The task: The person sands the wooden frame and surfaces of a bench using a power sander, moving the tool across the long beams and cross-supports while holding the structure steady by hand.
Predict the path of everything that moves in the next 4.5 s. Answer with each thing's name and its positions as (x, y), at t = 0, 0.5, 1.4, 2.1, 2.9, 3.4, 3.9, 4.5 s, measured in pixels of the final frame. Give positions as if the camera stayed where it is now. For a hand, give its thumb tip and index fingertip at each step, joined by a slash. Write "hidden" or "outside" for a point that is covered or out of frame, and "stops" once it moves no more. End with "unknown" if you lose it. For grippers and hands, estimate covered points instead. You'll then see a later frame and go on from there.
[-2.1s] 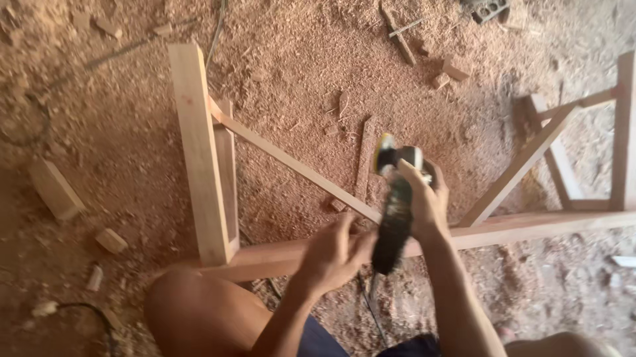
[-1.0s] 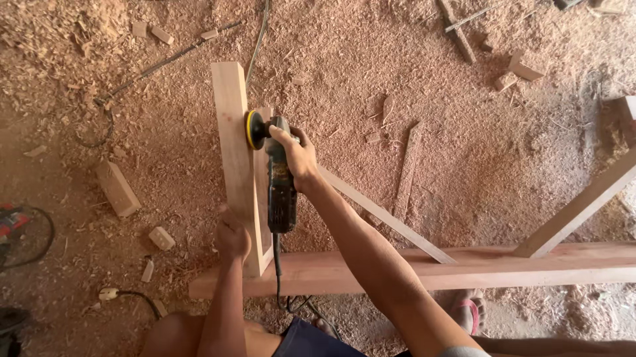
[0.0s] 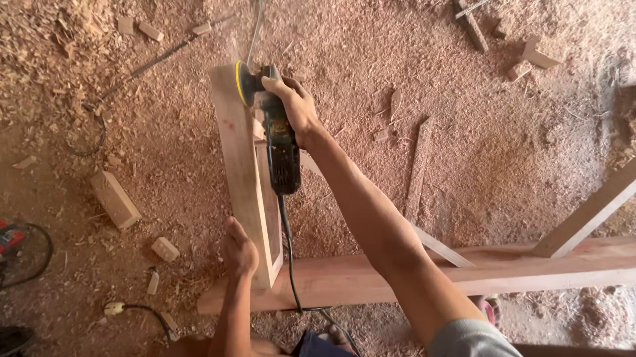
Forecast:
dark green power sander with yellow disc: (280, 131) (283, 159) (285, 168) (288, 202) (312, 271) (300, 297) (293, 290) (292, 199)
wooden bench with diagonal braces: (500, 270) (502, 273) (496, 266) (500, 272) (486, 288) (482, 297) (487, 299) (503, 302)
left hand: (231, 220)/(248, 241) (230, 220)/(246, 237) (232, 215)/(244, 238) (230, 218)/(234, 213) (233, 222)/(239, 211) (232, 218)/(239, 219) (235, 217)/(235, 212) (232, 213)/(234, 210)
right hand: (269, 84)/(273, 79) (272, 109)/(278, 103) (279, 123)/(280, 119) (275, 164)/(280, 151) (312, 226)/(307, 232) (294, 249)/(289, 259) (285, 244)/(281, 255) (293, 148)/(284, 155)

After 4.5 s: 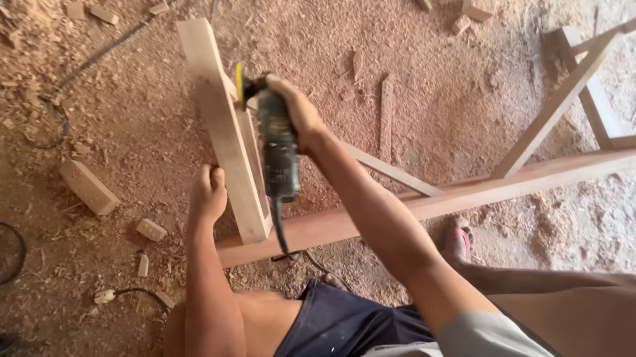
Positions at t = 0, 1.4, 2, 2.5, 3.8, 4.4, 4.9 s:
dark green power sander with yellow disc: (275, 134) outside outside outside outside outside (596, 129)
wooden bench with diagonal braces: (467, 194) (469, 196) (452, 193) (455, 195) (487, 191) (481, 193) (481, 193)
left hand: (219, 171)/(219, 172) (498, 219)/(474, 207) (523, 202)/(512, 190) (516, 190)/(511, 185) (610, 167)/(578, 173) outside outside/(614, 114)
right hand: (270, 82)/(262, 95) outside outside outside outside outside (591, 145)/(580, 120)

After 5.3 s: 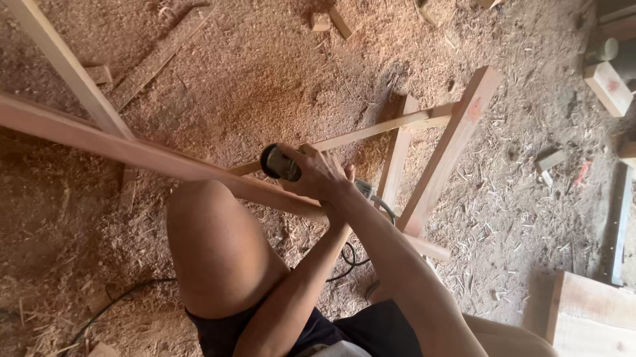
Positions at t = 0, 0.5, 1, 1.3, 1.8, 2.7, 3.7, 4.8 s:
dark green power sander with yellow disc: (303, 172) (331, 163) (391, 139) (409, 135) (403, 140) (413, 173) (554, 159) (465, 219)
left hand: (357, 188)/(347, 173) (369, 187)/(356, 175) (406, 180)/(397, 174) (419, 173)/(412, 159) (412, 175)/(404, 167) (442, 233)/(442, 221) (575, 192)/(570, 181) (521, 216)/(501, 214)
right hand: (284, 183)/(279, 145) (319, 168)/(319, 132) (381, 134)/(399, 111) (402, 127)/(421, 113) (397, 131)/(415, 111) (403, 181)/(420, 144) (560, 169)/(573, 142) (455, 232)/(451, 201)

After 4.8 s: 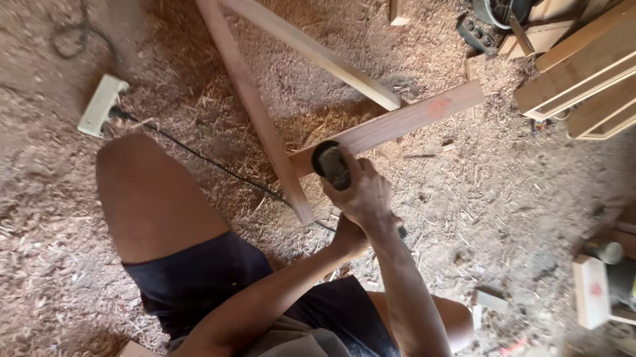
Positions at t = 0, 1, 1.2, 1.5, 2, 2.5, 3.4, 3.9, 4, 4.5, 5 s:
dark green power sander with yellow disc: (346, 180) (326, 181) (326, 182) (328, 180) (356, 165) (398, 150) (474, 118) (483, 112) (465, 119) (453, 121) (490, 110)
left hand: (398, 222)/(384, 216) (382, 215)/(371, 213) (379, 211)/(373, 211) (384, 208)/(370, 211) (409, 199)/(391, 206) (453, 186)/(436, 192) (529, 167)/(501, 170) (531, 158)/(506, 159) (510, 157)/(497, 160) (503, 160)/(486, 166) (545, 152)/(524, 155)
right hand: (325, 180)/(346, 146) (307, 182)/(319, 147) (306, 184)/(314, 147) (308, 184)/(312, 146) (334, 166)/(345, 128) (378, 152)/(390, 116) (456, 121)/(477, 87) (463, 114)/(489, 81) (443, 124)/(466, 88) (433, 124)/(449, 89) (470, 112)/(496, 77)

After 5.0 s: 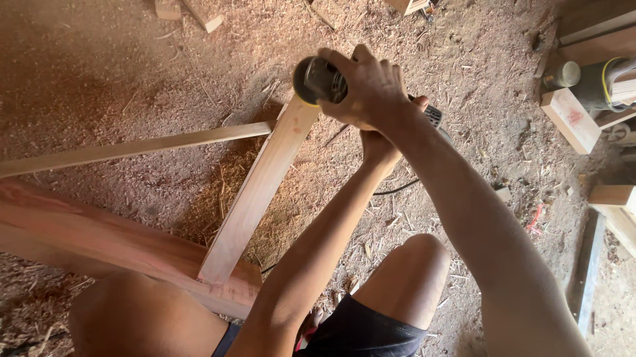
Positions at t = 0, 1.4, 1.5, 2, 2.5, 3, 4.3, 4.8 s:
dark green power sander with yellow disc: (345, 91) (347, 95) (347, 89) (302, 195) (264, 257) (356, 242) (352, 265) (344, 285)
wooden bench with diagonal braces: (30, 218) (30, 218) (30, 218) (30, 218) (30, 218) (30, 218) (30, 218) outside
left hand: (426, 102)/(413, 106) (423, 110)/(412, 111) (422, 112)/(412, 111) (367, 197)/(364, 200) (323, 268)/(315, 250) (368, 300)/(342, 262) (173, 293)/(164, 290) (215, 265)/(202, 272)
right hand: (327, 108)/(325, 52) (326, 112)/(326, 55) (325, 108)/(328, 52) (281, 216)/(265, 171) (234, 285)/(200, 246) (345, 255)/(370, 225) (371, 229)/(358, 226) (368, 247)/(355, 247)

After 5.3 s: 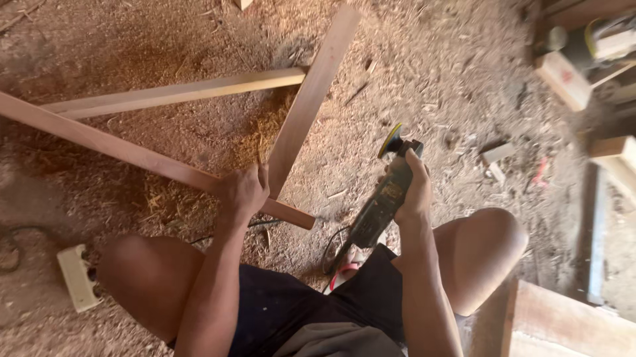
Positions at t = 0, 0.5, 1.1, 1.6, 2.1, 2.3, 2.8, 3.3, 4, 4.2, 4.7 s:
dark green power sander with yellow disc: (389, 195) (393, 165) (315, 29) (274, 62) (244, 123) (248, 132) (281, 80) (256, 131) (282, 67) (302, 32) (311, 14)
wooden bench with diagonal braces: (30, 116) (6, 124) (53, 89) (116, 133) (119, 152) (114, 154) (121, 156) (111, 156) (134, 162) (143, 159) (149, 158)
left hand: (263, 165)/(258, 181) (273, 170)/(266, 184) (244, 157)/(239, 165) (160, 173)/(158, 183) (183, 182)/(176, 195) (184, 179)/(176, 189) (186, 178)/(174, 188) (182, 178)/(174, 187) (188, 182)/(179, 189) (183, 186)/(180, 195) (175, 188)/(176, 198)
right hand: (412, 154)/(399, 162) (425, 99)/(404, 119) outside (243, 72)/(237, 54) (222, 156)/(226, 150) (227, 161)/(234, 155) (259, 109)/(265, 101) (234, 162)/(240, 151) (261, 101)/(267, 93) (281, 66)/(284, 58) (290, 48)/(292, 42)

